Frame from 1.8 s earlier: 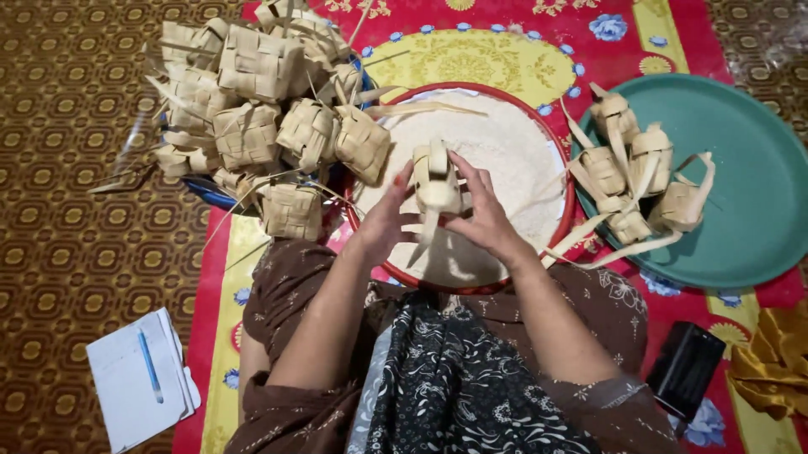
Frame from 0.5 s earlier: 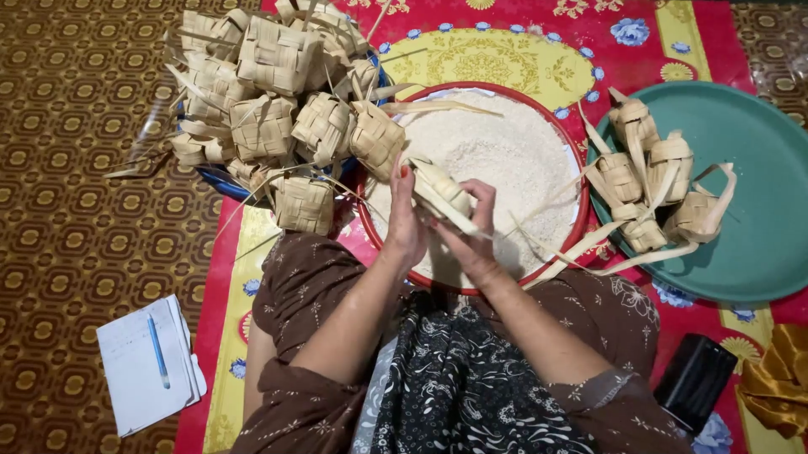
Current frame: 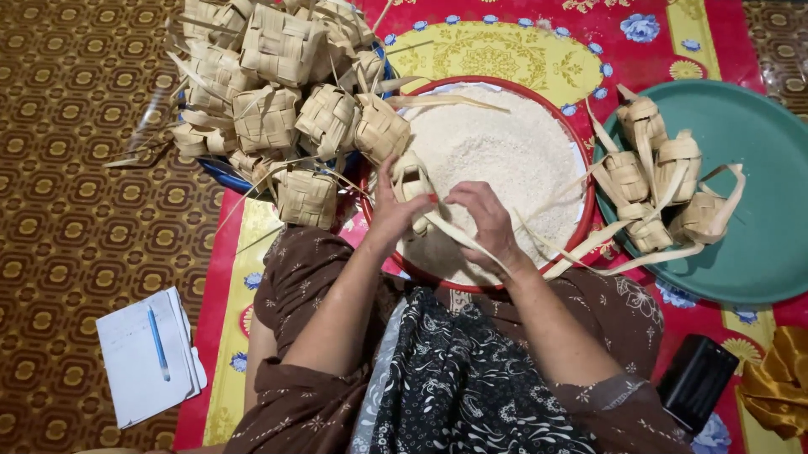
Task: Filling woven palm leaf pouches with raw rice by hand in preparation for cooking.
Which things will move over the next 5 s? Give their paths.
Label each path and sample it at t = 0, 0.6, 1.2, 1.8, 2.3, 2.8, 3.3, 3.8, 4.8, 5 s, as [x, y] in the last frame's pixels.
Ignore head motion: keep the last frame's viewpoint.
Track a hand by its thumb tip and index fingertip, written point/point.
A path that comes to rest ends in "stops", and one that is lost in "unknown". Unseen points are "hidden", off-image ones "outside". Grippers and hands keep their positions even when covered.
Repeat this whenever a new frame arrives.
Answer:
woven palm leaf pouch: [414, 192] [439, 196] [458, 202] stops
left hand: [439, 201]/[400, 150] [463, 212]/[428, 156] [477, 217]/[459, 175] [479, 215]/[459, 174] [480, 216]/[460, 175] [484, 220]/[473, 171] [484, 221]/[476, 188] stops
right hand: [439, 231]/[443, 202] [497, 181]/[494, 176] [514, 138]/[503, 142] [507, 170]/[498, 169] [524, 147]/[512, 145] [506, 171]/[507, 164] [536, 157]/[523, 164] [510, 172]/[507, 170] [512, 173]/[513, 171] [512, 181]/[508, 177]

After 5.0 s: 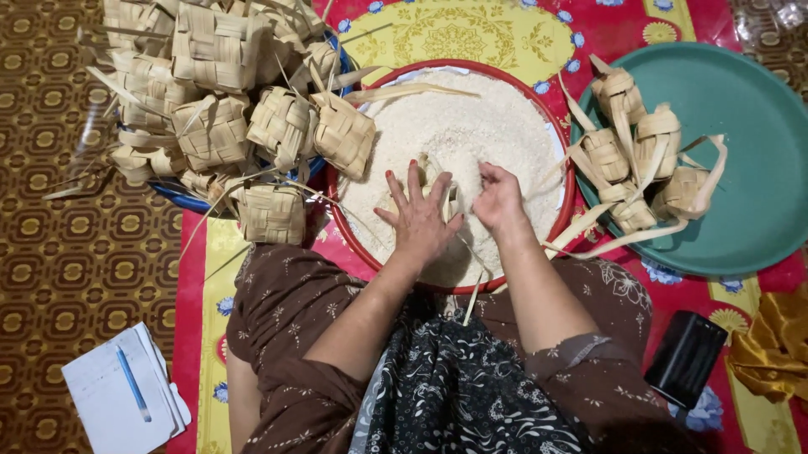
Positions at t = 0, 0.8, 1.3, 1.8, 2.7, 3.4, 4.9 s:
right hand: [487, 166]/[483, 161] [489, 153]/[489, 147] [502, 145]/[491, 146] [491, 151]/[486, 138] [509, 136]/[492, 138] [500, 148]/[489, 145] [506, 136]/[492, 142]

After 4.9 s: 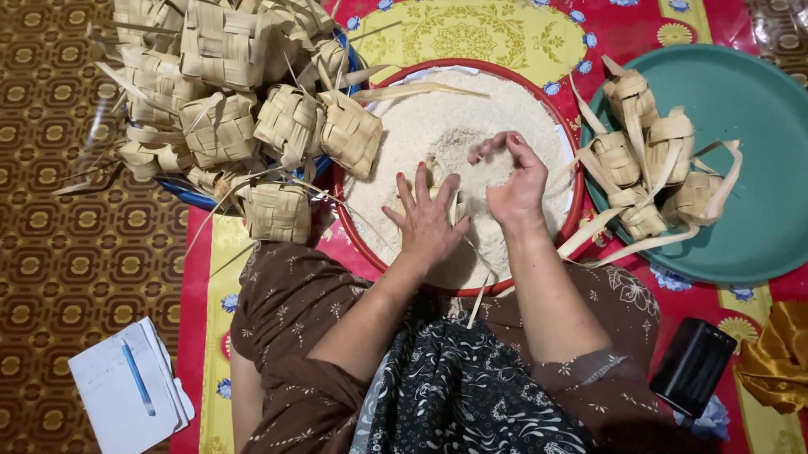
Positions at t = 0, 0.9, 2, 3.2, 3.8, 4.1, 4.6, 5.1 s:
right hand: [514, 135]/[500, 142] [518, 137]/[504, 143] [517, 139]/[504, 143] [518, 136]/[503, 136] [491, 149]/[485, 151] [489, 166]/[479, 163] [525, 128]/[508, 135] [476, 162]/[478, 159]

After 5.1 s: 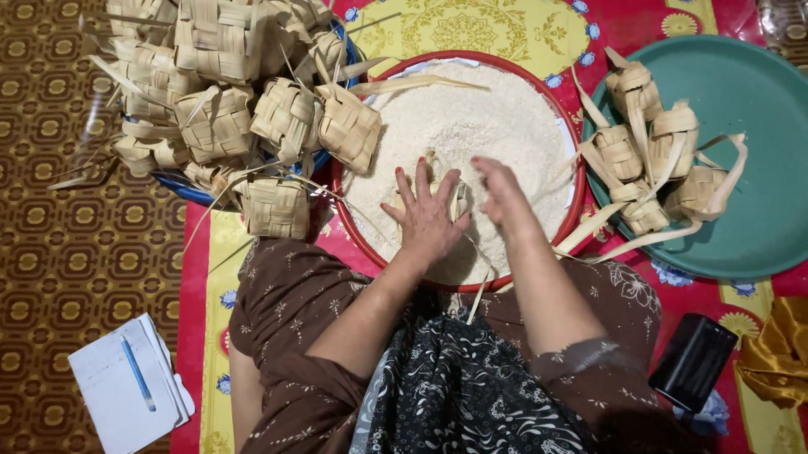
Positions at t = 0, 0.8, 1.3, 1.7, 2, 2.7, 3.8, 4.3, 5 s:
left hand: [467, 216]/[456, 175] [467, 217]/[456, 175] [466, 215]/[456, 175] [468, 217]/[457, 175] [467, 215]/[456, 174] [467, 216]/[456, 175] [467, 198]/[447, 160] [467, 201]/[448, 154] [468, 226]/[451, 166]
right hand: [476, 156]/[478, 154] [524, 125]/[509, 139] [484, 161]/[478, 158] [521, 127]/[504, 135] [513, 124]/[493, 132] [515, 137]/[504, 137] [452, 168]/[446, 154] [478, 157]/[456, 148] [499, 153]/[489, 150]

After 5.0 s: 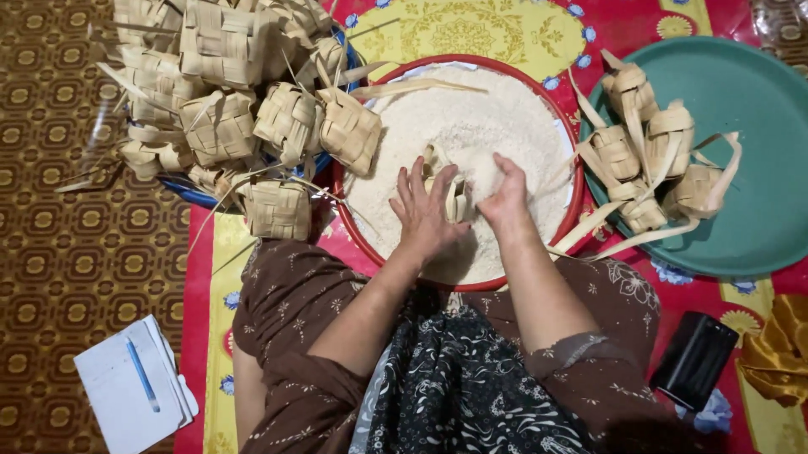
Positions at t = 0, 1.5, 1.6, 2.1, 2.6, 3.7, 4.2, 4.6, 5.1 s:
right hand: [499, 156]/[490, 153] [503, 154]/[489, 151] [510, 140]/[501, 135] [518, 125]/[504, 131] [492, 162]/[485, 161] [491, 158]/[491, 153] [519, 133]/[506, 131] [520, 128]/[505, 132] [491, 163]/[481, 162]

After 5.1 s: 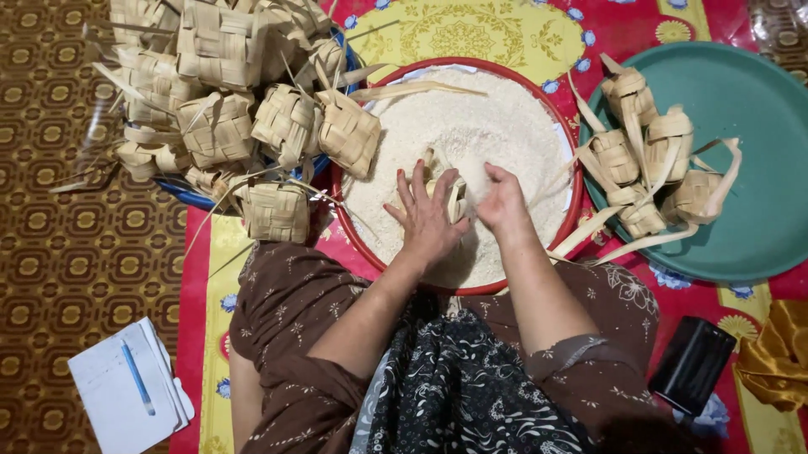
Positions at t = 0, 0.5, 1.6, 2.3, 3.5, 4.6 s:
right hand: [487, 164]/[478, 164] [525, 125]/[508, 136] [521, 131]/[506, 138] [493, 149]/[489, 154] [498, 138]/[495, 132] [527, 125]/[509, 131]

